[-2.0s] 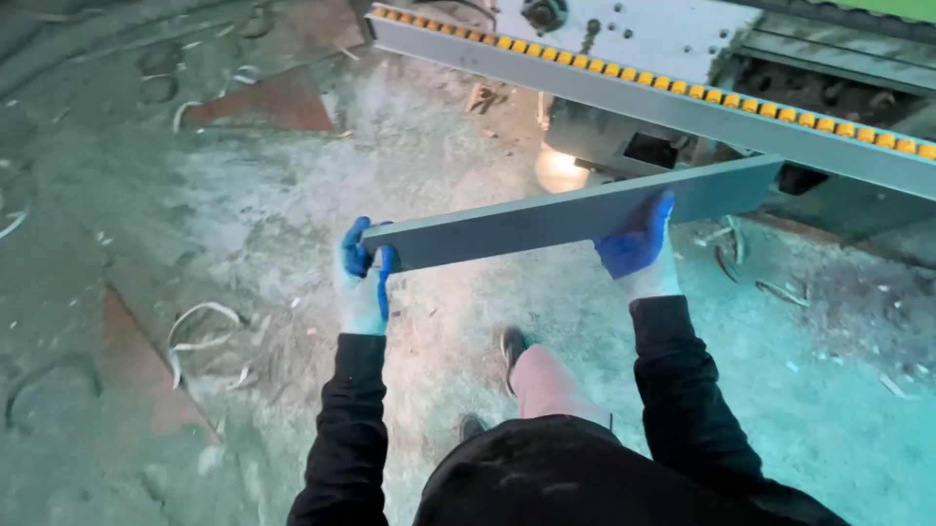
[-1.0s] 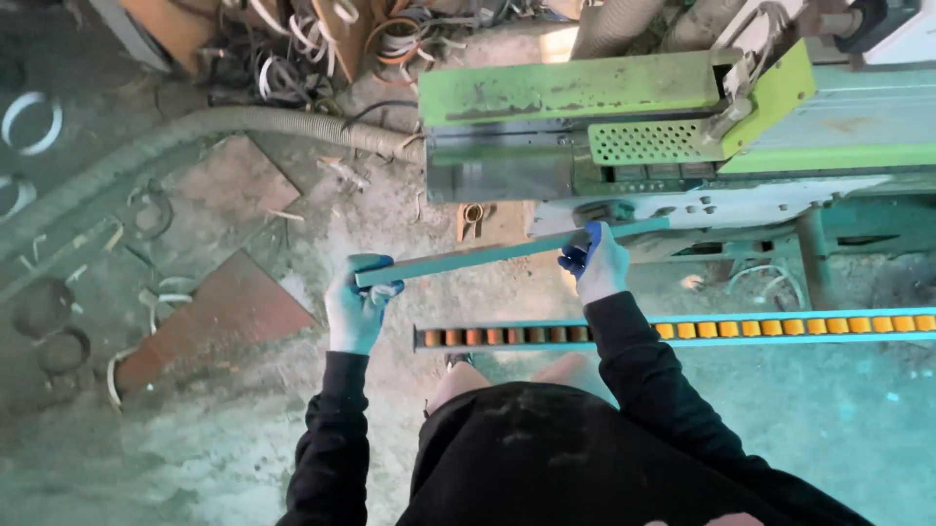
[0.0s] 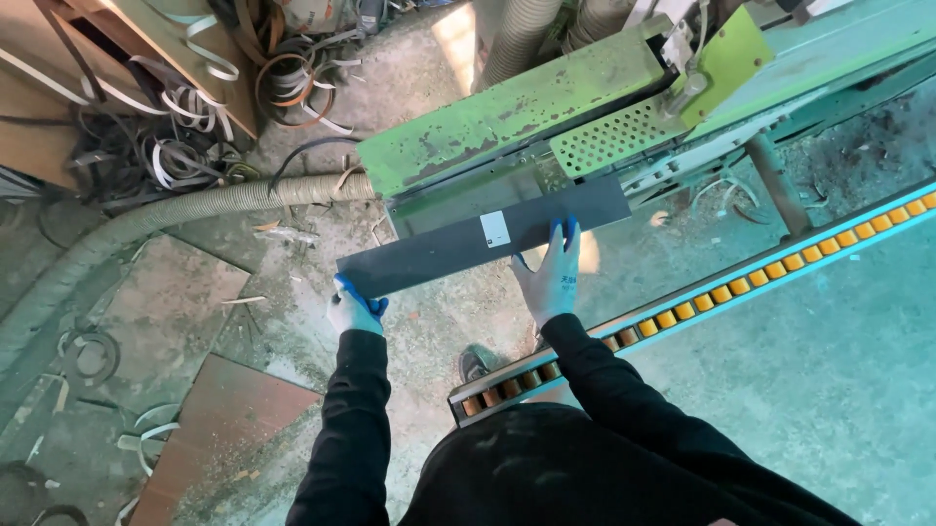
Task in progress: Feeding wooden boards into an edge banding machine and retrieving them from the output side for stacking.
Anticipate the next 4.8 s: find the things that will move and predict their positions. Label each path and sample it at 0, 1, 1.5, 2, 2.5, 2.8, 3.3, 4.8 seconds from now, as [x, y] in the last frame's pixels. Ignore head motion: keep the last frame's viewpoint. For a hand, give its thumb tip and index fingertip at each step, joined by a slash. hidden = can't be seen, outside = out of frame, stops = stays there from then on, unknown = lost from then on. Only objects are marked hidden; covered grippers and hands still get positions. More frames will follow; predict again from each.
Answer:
dark grey narrow board with white label: [484, 238] [478, 188] [537, 167] [557, 157] [539, 153] hidden hidden hidden
left hand: [337, 280]/[351, 289] [362, 263]/[349, 256] [430, 242]/[415, 238] [475, 224]/[458, 224] [536, 198]/[510, 197] [552, 184]/[531, 205] [752, 311]/[768, 260] outside
right hand: [514, 253]/[557, 220] [428, 252]/[468, 218] [461, 225]/[530, 194] [506, 218]/[562, 190] [589, 292]/[639, 270] [670, 336]/[714, 312] [922, 328]/[917, 311] outside

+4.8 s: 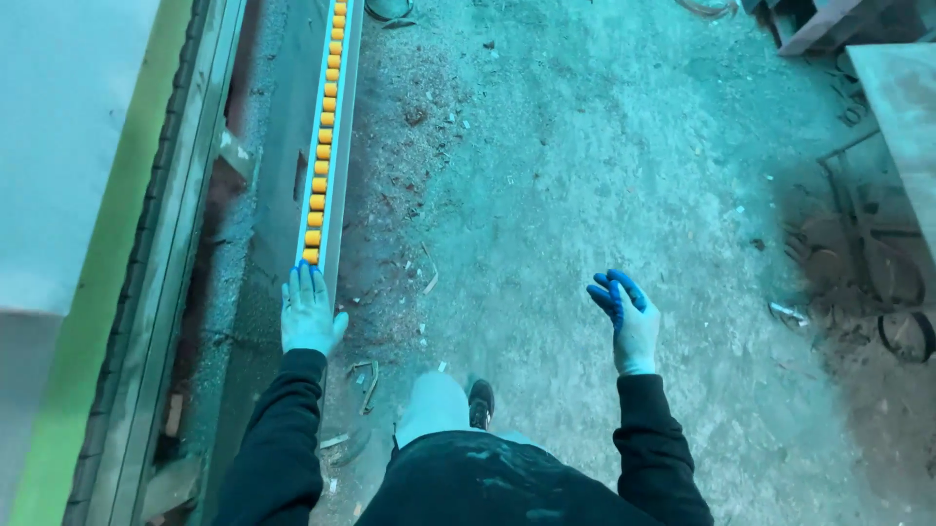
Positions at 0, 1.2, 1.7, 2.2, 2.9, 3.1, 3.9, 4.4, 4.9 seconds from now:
left hand: [346, 316]/[315, 270] outside outside outside outside outside outside outside outside
right hand: [615, 282]/[611, 271] outside outside outside outside outside outside outside outside

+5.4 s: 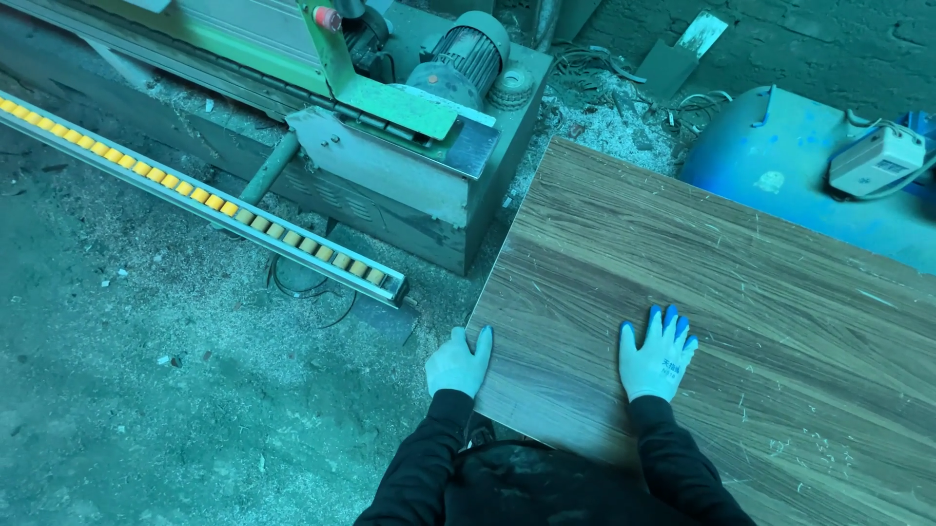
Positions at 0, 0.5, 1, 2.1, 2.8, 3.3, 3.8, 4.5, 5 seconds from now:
dark grey narrow board with white label: hidden hidden hidden hidden hidden [512, 130] [512, 130] [499, 104] [444, 265]
right hand: [624, 321]/[655, 305] [626, 322]/[655, 304] [627, 322]/[654, 304] [629, 322]/[656, 304] [628, 322]/[655, 305] [628, 324]/[655, 306] [628, 325]/[655, 306] [521, 178]/[541, 137] [519, 337]/[576, 303]

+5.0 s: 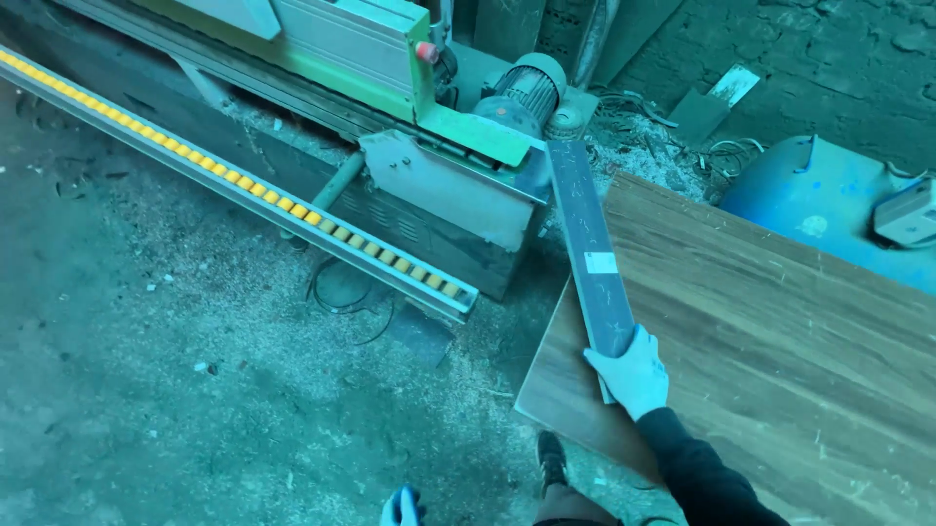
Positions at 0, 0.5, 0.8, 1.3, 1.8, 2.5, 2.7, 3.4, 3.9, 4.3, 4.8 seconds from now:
dark grey narrow board with white label: [595, 251] outside outside outside outside outside outside outside outside outside outside
left hand: [403, 474]/[412, 469] [205, 407]/[178, 394] outside outside outside outside outside outside outside outside outside
right hand: [579, 350]/[631, 322] [298, 443]/[290, 366] [158, 360]/[125, 301] outside outside outside outside outside outside outside outside

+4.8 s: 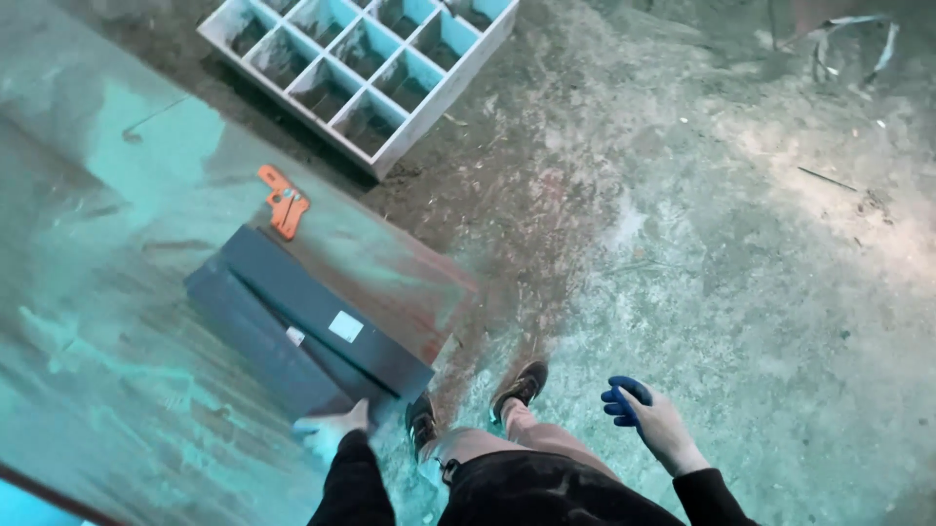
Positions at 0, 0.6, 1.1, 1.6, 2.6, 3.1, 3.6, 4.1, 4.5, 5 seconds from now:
dark grey narrow board with white label: [272, 348] [558, 168] outside outside outside outside outside outside outside outside
left hand: [367, 398]/[289, 425] [565, 293]/[525, 235] outside outside outside outside outside outside outside outside
right hand: [621, 386]/[609, 381] [791, 251]/[767, 249] outside outside outside outside outside outside outside outside

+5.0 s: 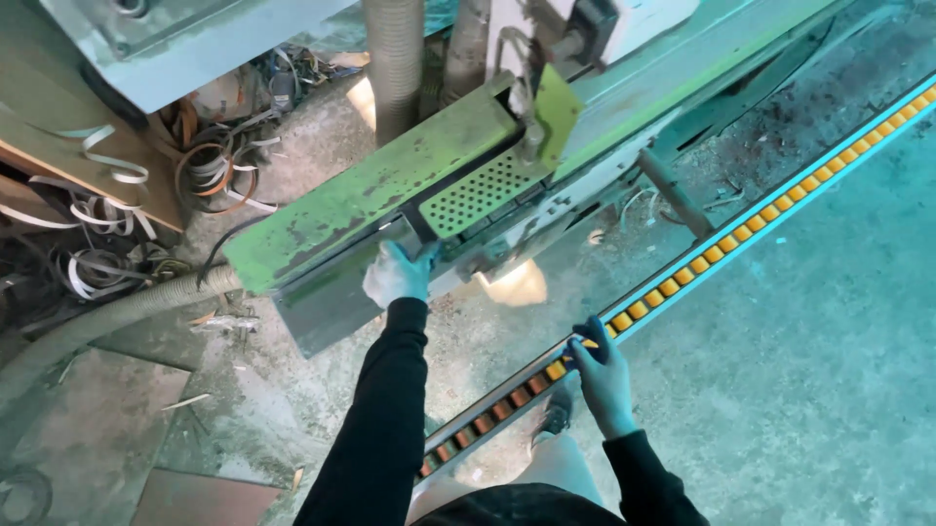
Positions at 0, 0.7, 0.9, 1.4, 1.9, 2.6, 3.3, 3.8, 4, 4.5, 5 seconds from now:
left hand: [433, 255]/[397, 254] [641, 306]/[640, 270] [732, 262]/[750, 221] [869, 166]/[886, 129] outside outside outside outside outside outside outside
right hand: [571, 336]/[587, 315] [780, 256]/[775, 239] [796, 206]/[804, 182] outside outside outside outside outside outside outside outside

